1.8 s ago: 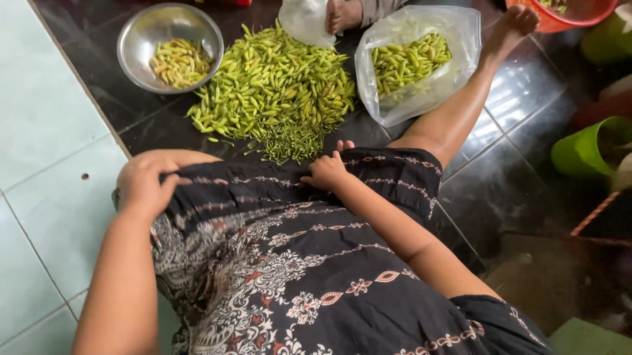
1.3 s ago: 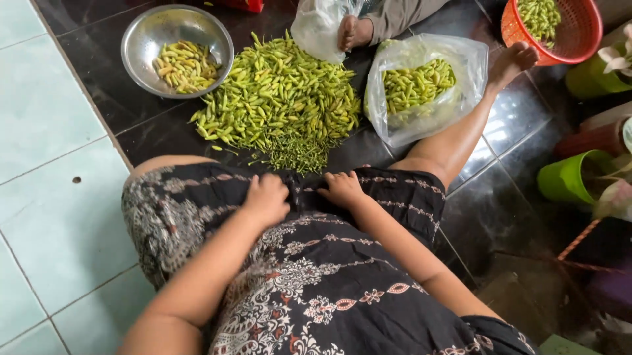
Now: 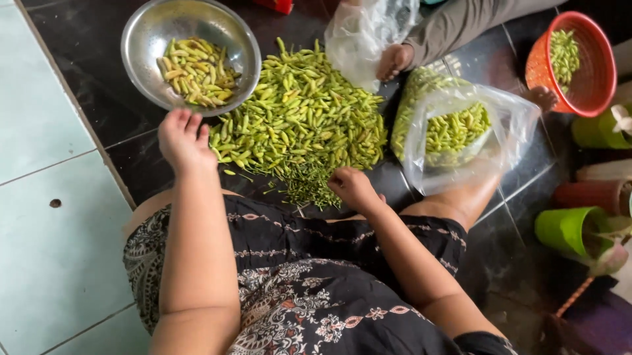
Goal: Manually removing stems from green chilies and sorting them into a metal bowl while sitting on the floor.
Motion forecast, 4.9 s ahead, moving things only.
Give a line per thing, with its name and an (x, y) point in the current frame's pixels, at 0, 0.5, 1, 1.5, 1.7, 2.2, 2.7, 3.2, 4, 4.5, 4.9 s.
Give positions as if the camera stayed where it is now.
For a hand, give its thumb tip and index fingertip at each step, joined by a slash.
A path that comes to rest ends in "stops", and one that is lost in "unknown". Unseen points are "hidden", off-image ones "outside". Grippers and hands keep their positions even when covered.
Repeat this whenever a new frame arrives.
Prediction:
handful of green chilies: hidden hidden hidden hidden hidden hidden hidden (289, 142) (292, 152) (287, 151) (232, 122)
green chili: hidden hidden (313, 149) (310, 167) hidden hidden hidden hidden hidden hidden hidden
left hand: (174, 108)/(175, 112) (188, 102)/(189, 105) (318, 162)/(310, 154) (300, 177)/(301, 182) (299, 171)/(293, 184) (250, 121)/(257, 120) (227, 116)/(234, 115) (294, 149)/(291, 149) (293, 161)/(294, 163) (290, 157)/(290, 160) (227, 114)/(236, 111)
right hand: (329, 185)/(333, 183) (284, 117)/(285, 112) (319, 145)/(322, 143) (318, 170)/(318, 167) (310, 169)/(310, 167) (310, 166)/(310, 162) (270, 136)/(271, 129) (293, 138)/(296, 136) (293, 150)/(298, 151) (301, 144)/(305, 149) (277, 175)/(276, 174)

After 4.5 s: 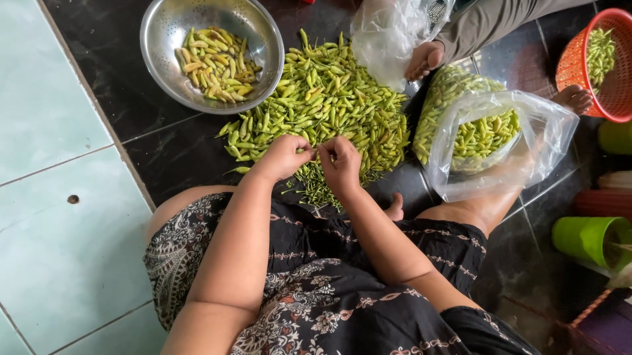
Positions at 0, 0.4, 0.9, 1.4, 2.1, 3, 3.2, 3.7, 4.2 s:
handful of green chilies: (309, 150) (254, 119) (198, 127) (208, 131) (312, 165) (320, 173) (315, 167) (313, 166) (307, 166)
green chili: (241, 170) (241, 170) (241, 170) (281, 169) (331, 169) (335, 179) hidden hidden hidden
left hand: (312, 156)/(311, 159) (249, 110)/(260, 107) (177, 109)/(189, 108) (191, 112)/(200, 111) (325, 168)/(323, 170) (328, 182)/(327, 180) (330, 172)/(330, 169) (307, 142)/(320, 160) (312, 145)/(317, 155)
right hand: (324, 143)/(328, 149) (295, 171)/(293, 170) (256, 175)/(260, 174) (246, 162)/(247, 160) (332, 167)/(334, 167) (341, 177)/(343, 181) (344, 182)/(346, 178) (361, 172)/(356, 150) (344, 141)/(343, 142)

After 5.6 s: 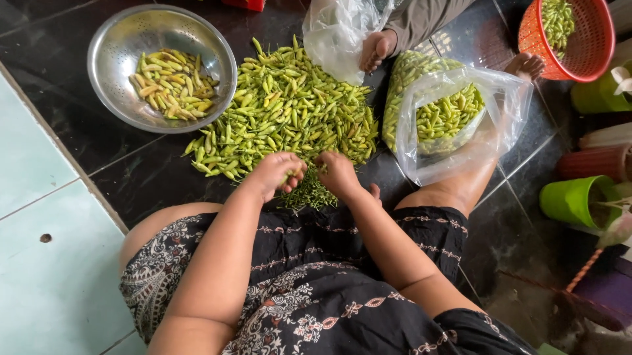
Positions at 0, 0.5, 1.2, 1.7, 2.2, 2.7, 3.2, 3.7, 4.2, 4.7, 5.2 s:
handful of green chilies: (288, 176) (280, 163) (291, 173) (267, 151) (273, 152) (278, 158) (269, 153) (263, 148) (281, 155) (282, 154) (249, 140)
left hand: (300, 164)/(302, 168) (294, 154)/(292, 156) (305, 180)/(300, 181) (271, 135)/(275, 137) (290, 149)/(288, 147) (298, 157)/(294, 159) (289, 149)/(286, 150) (272, 134)/(273, 134) (294, 154)/(291, 153) (296, 158)/(292, 156) (256, 130)/(254, 125)
right hand: (317, 168)/(318, 163) (315, 135)/(318, 137) (309, 168)/(313, 174) (310, 136)/(306, 135) (313, 139)/(315, 134) (305, 148)/(308, 152) (323, 146)/(324, 146) (287, 162)/(287, 159) (309, 147)/(310, 147) (301, 152)/(304, 153) (306, 164)/(305, 159)

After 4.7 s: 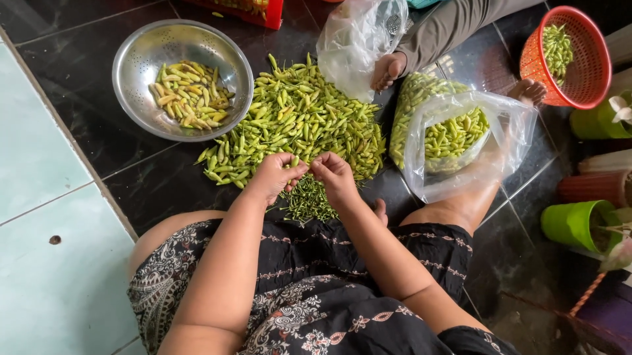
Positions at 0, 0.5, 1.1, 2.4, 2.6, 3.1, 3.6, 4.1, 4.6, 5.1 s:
handful of green chilies: (293, 165) (263, 150) (253, 147) (278, 165) (279, 170) (278, 186) hidden hidden hidden hidden
left hand: (307, 169)/(304, 167) (270, 140)/(269, 135) (259, 133)/(258, 132) (296, 159)/(292, 157) (297, 165)/(292, 163) (285, 172)/(283, 170) (447, 125)/(425, 134) (277, 180)/(271, 172) (322, 219)/(315, 198) (323, 233)/(312, 226)
right hand: (313, 164)/(315, 165) (315, 175)/(314, 170) (278, 164)/(281, 166) (304, 164)/(307, 164) (307, 168)/(312, 172) (327, 210)/(330, 200) (351, 223)/(351, 219) (341, 189)/(343, 175) (335, 200)/(330, 183) (324, 214)/(325, 209)

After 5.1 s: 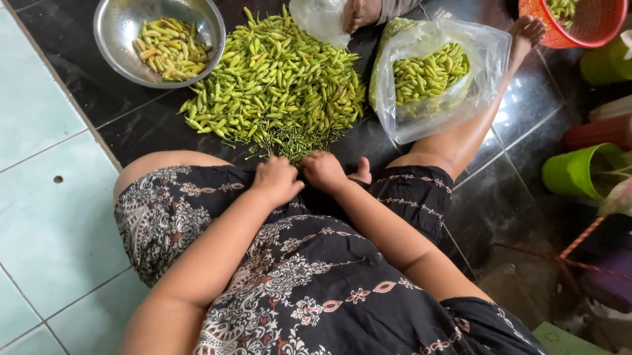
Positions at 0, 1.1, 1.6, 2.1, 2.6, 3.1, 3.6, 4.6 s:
small handful of green chilies: hidden hidden hidden hidden (282, 135) (282, 136) (276, 135) (251, 115)
left hand: (301, 187)/(291, 182) (297, 197)/(287, 203) (213, 96)/(215, 99) (239, 93)/(240, 99) (282, 140)/(284, 139) (282, 139)/(282, 136) (281, 141)/(280, 140) (255, 99)/(256, 102)
right hand: (304, 172)/(306, 168) (318, 133)/(307, 148) (276, 144)/(281, 142) (281, 129)/(284, 127) (283, 137)/(286, 133) (286, 139)/(288, 138) (293, 137)/(296, 140) (290, 86)/(297, 83)

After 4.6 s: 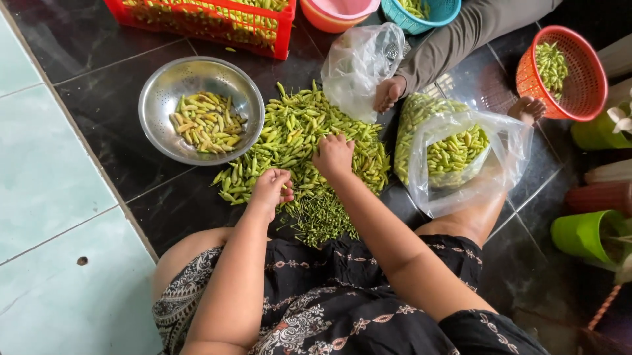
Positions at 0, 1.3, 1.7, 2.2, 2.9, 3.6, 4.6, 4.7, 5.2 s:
small handful of green chilies: (284, 187) (306, 198) (305, 197) (286, 188) (288, 178) (297, 190) (284, 186) stops
left hand: (289, 173)/(289, 175) (311, 200)/(308, 204) (310, 199)/(307, 205) (291, 177)/(297, 181) (302, 177)/(300, 174) (308, 193)/(307, 192) (290, 171)/(291, 176) stops
right hand: (315, 156)/(323, 153) (313, 192)/(317, 196) (314, 191)/(318, 199) (318, 175)/(319, 169) (306, 169)/(310, 167) (311, 179)/(315, 181) (319, 156)/(318, 152) (317, 165)/(316, 157) (320, 161)/(317, 160)

